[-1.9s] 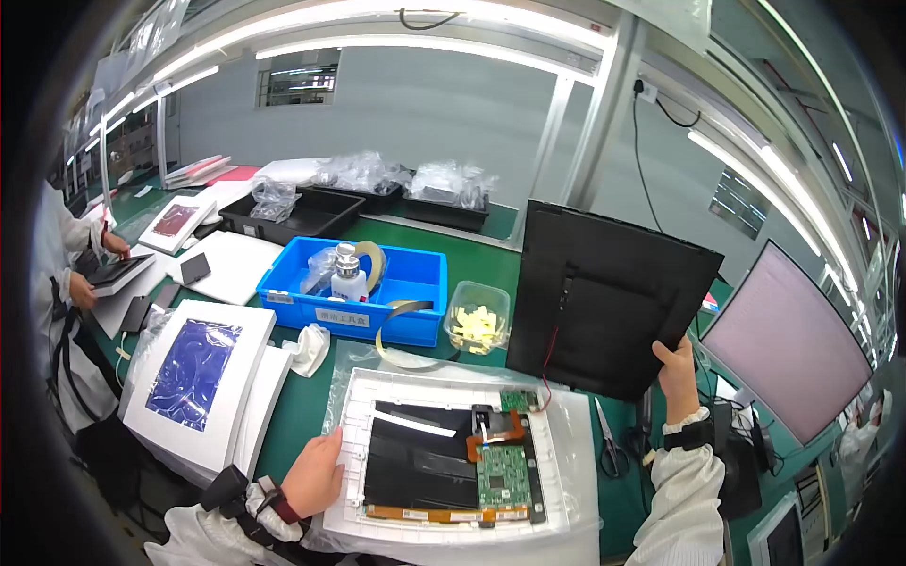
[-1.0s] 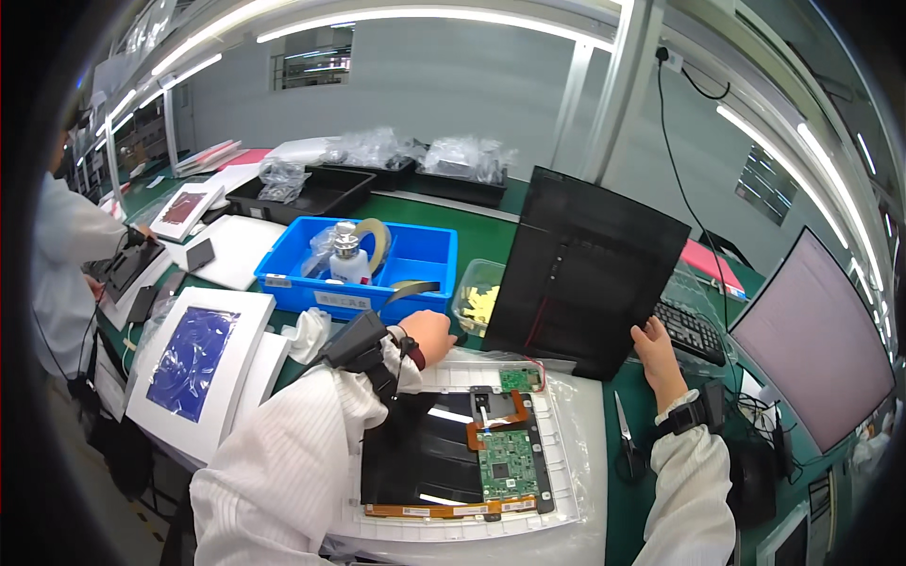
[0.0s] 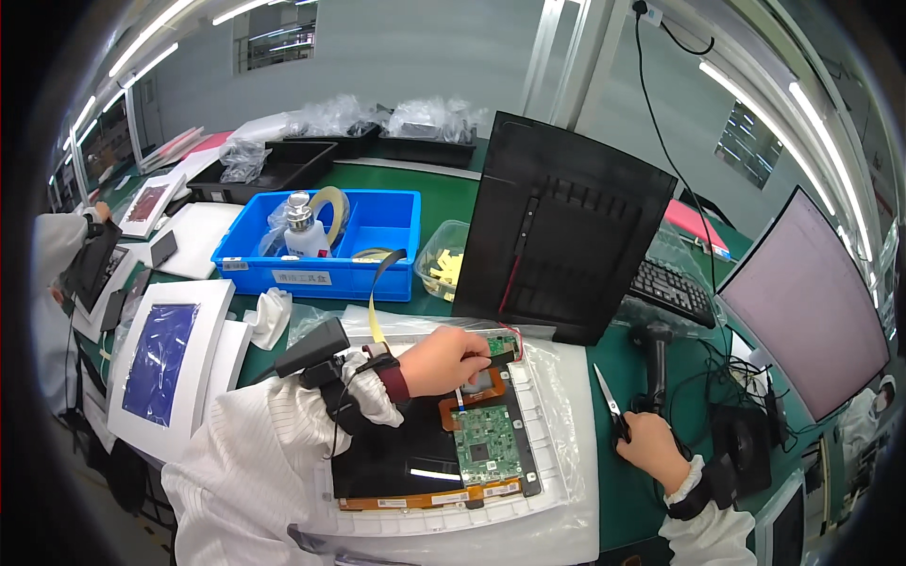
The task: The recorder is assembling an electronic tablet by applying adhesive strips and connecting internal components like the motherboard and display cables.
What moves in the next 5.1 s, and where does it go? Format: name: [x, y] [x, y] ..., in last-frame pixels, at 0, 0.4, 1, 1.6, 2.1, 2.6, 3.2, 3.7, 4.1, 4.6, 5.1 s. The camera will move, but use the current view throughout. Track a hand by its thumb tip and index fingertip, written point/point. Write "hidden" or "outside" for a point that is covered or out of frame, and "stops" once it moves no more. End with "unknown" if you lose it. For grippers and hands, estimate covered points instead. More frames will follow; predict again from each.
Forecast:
black-handled scissors: [614, 410] [647, 384] [539, 442] [525, 441] [525, 443] [524, 442] [512, 446] [585, 418] [608, 410] [600, 406] [600, 406]
long black tape strip with yellow backing: [374, 320] [390, 333] [396, 328] [400, 331] [402, 336] [400, 335] [361, 336] stops
short black tape piece: hidden hidden hidden hidden hidden hidden hidden [487, 381] [503, 439] [508, 458] [508, 447]
left hand: [486, 362]/[480, 368] [495, 375]/[491, 383] [489, 385]/[489, 388] [490, 391]/[484, 396] [488, 388]/[485, 396] [488, 389]/[481, 398] [474, 371]/[462, 385] [477, 387]/[474, 390] [491, 446]/[491, 451] [495, 468]/[500, 460] [498, 453]/[498, 446]
right hand: [622, 440]/[631, 431] [631, 417]/[632, 396] [525, 472]/[530, 429] [514, 476]/[518, 433] [514, 475]/[517, 434] [515, 473]/[517, 437] [522, 477]/[517, 439] [589, 450]/[599, 413] [615, 440]/[622, 417] [514, 469]/[516, 454] [512, 460]/[503, 452]

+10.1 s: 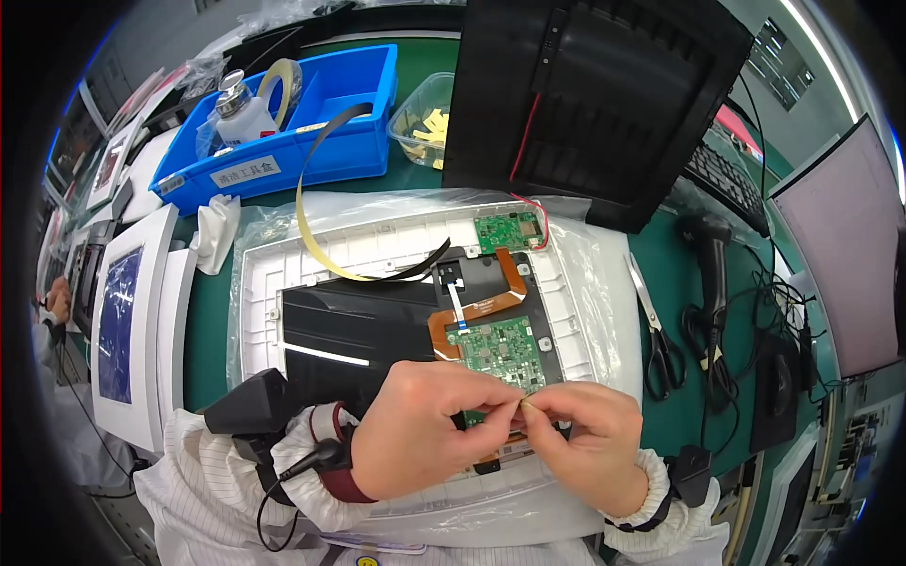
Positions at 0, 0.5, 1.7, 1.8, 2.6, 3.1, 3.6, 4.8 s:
short black tape piece: [524, 399] [529, 394] [559, 378] [558, 376] [541, 381] [520, 380] [473, 272] [497, 247]
left hand: [507, 415]/[520, 402] [513, 408]/[525, 395] [433, 99]/[433, 102] [424, 104]/[425, 106] [518, 391]/[521, 370] [471, 382]/[501, 366] [443, 278]/[460, 269] [466, 269]/[479, 258]
right hand: [525, 413]/[528, 401] [527, 411]/[528, 398] [571, 378]/[560, 374] [568, 377]/[556, 375] [546, 388]/[550, 375] [558, 368]/[558, 347] [509, 258]/[518, 254] [507, 244]/[516, 241]

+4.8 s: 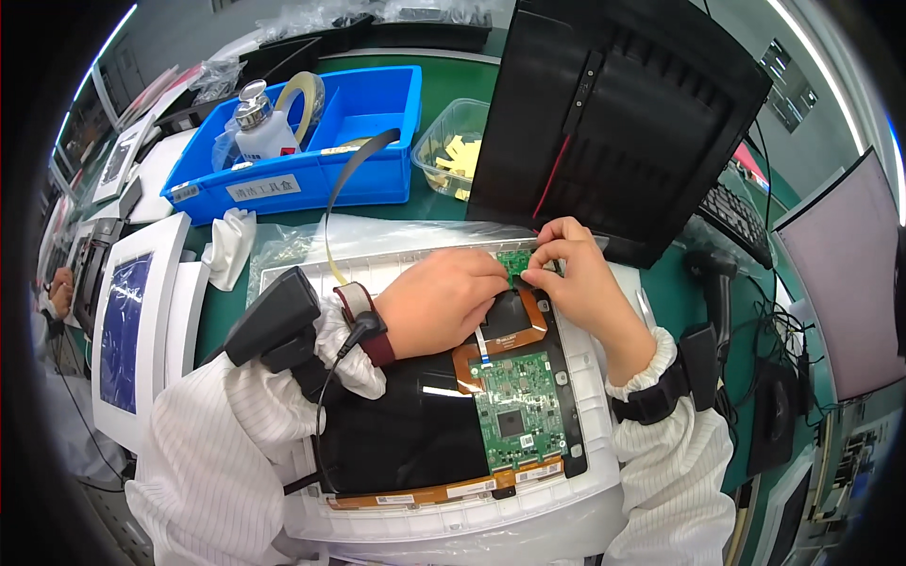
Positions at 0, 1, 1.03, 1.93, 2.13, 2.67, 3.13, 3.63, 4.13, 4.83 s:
black-handled scissors: [689, 388] [689, 388] [689, 388] [689, 388] [689, 388] [689, 388] [681, 379] [679, 384] [681, 469] outside
long black tape strip with yellow backing: [333, 265] [333, 265] [333, 265] [333, 265] [326, 243] [337, 256] [336, 279] [336, 287] [320, 325] [278, 351]
left hand: [488, 302]/[501, 291] [505, 318]/[517, 279] [505, 318]/[518, 280] [484, 307]/[496, 265] [441, 311]/[442, 258] [457, 326]/[467, 318] [498, 366]/[503, 352] [496, 372]/[501, 360] [503, 449]/[502, 434] [512, 486]/[502, 475]
right hand: [526, 278]/[535, 274] [548, 272]/[544, 266] [550, 276]/[544, 269] [557, 309]/[535, 286] [558, 307]/[540, 290] [676, 359]/[677, 349] [662, 376]/[672, 353] [672, 399]/[677, 379] [626, 473]/[630, 424] [523, 549]/[540, 491]

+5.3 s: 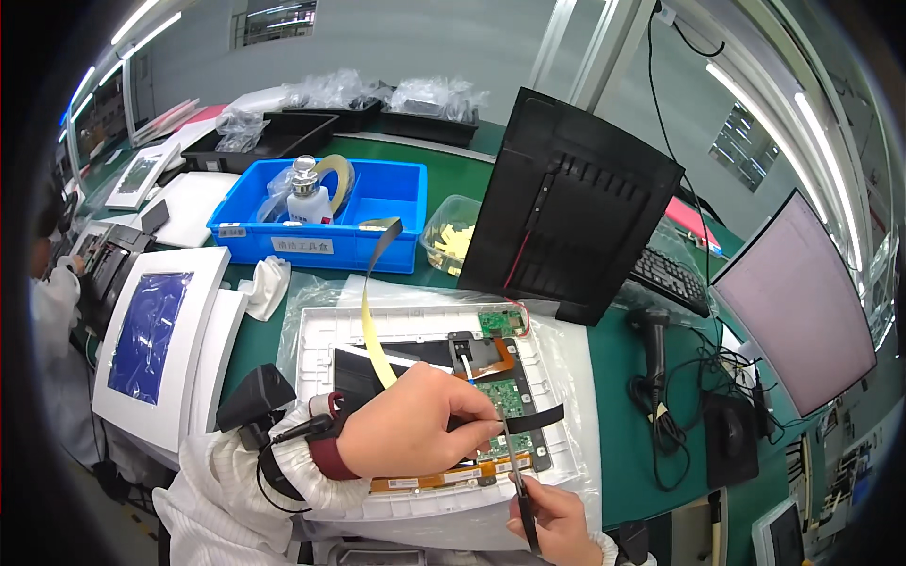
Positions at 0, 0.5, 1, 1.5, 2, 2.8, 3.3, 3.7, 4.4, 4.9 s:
black-handled scissors: [521, 487] [519, 483] [521, 482] [534, 484] [605, 407] stops
long black tape strip with yellow backing: [374, 345] [379, 340] [386, 338] [349, 321] [375, 317] stops
longer black tape piece: hidden hidden hidden [478, 408] [479, 409] [507, 465] [513, 464] [513, 450] stops
left hand: [494, 434]/[491, 432] [497, 432]/[492, 429] [499, 429]/[494, 430] [461, 391]/[458, 389] [453, 411]/[449, 409] [502, 479]/[505, 467] [499, 475]/[502, 464] [499, 464]/[507, 449] stops
right hand: [502, 518]/[510, 471] [498, 520]/[507, 472] [498, 518]/[504, 476] [515, 508]/[525, 470] [612, 436]/[621, 411] [514, 480]/[525, 465] [517, 463]/[524, 450] [516, 461]/[511, 452] [512, 466]/[513, 456] [512, 469]/[517, 459]

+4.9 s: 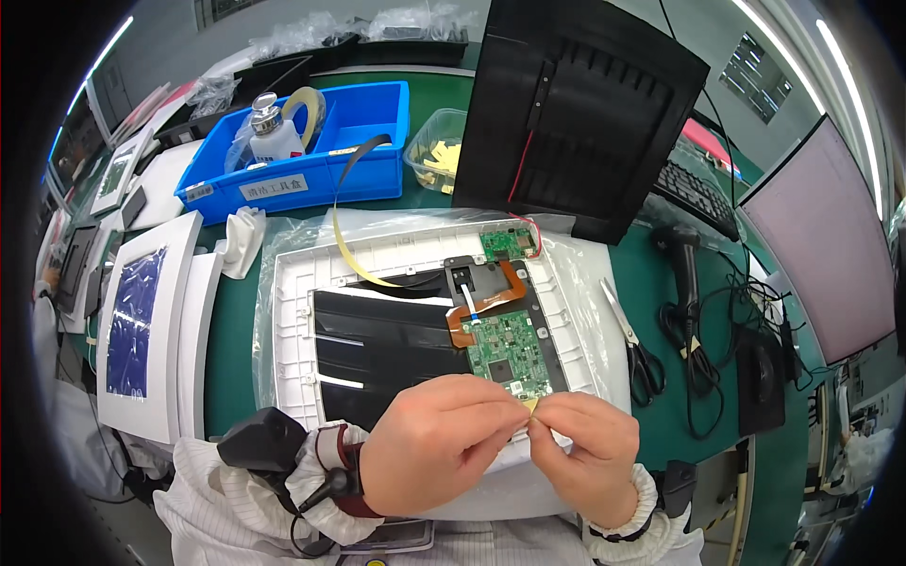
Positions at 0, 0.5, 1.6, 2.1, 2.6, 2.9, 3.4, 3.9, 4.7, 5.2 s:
longer black tape piece: [531, 405] [532, 401] [526, 405] [594, 373] [580, 371] [565, 369] [563, 370] [533, 357] [544, 304] [521, 287]
left hand: [508, 429]/[518, 414] [507, 422]/[523, 406] [511, 408]/[514, 397] [430, 153]/[429, 159] [437, 129]/[440, 127] [515, 312]/[516, 307] [515, 353]/[530, 352] [521, 367]/[521, 359] [502, 277]/[507, 276] [506, 270]/[493, 272]
right hand: [529, 429]/[534, 416] [531, 420]/[536, 407] [528, 421]/[533, 415] [598, 385]/[594, 385] [587, 380]/[583, 380] [565, 382]/[564, 376] [567, 390]/[568, 376] [528, 391]/[531, 378] [570, 326]/[571, 332] [531, 287]/[542, 296]

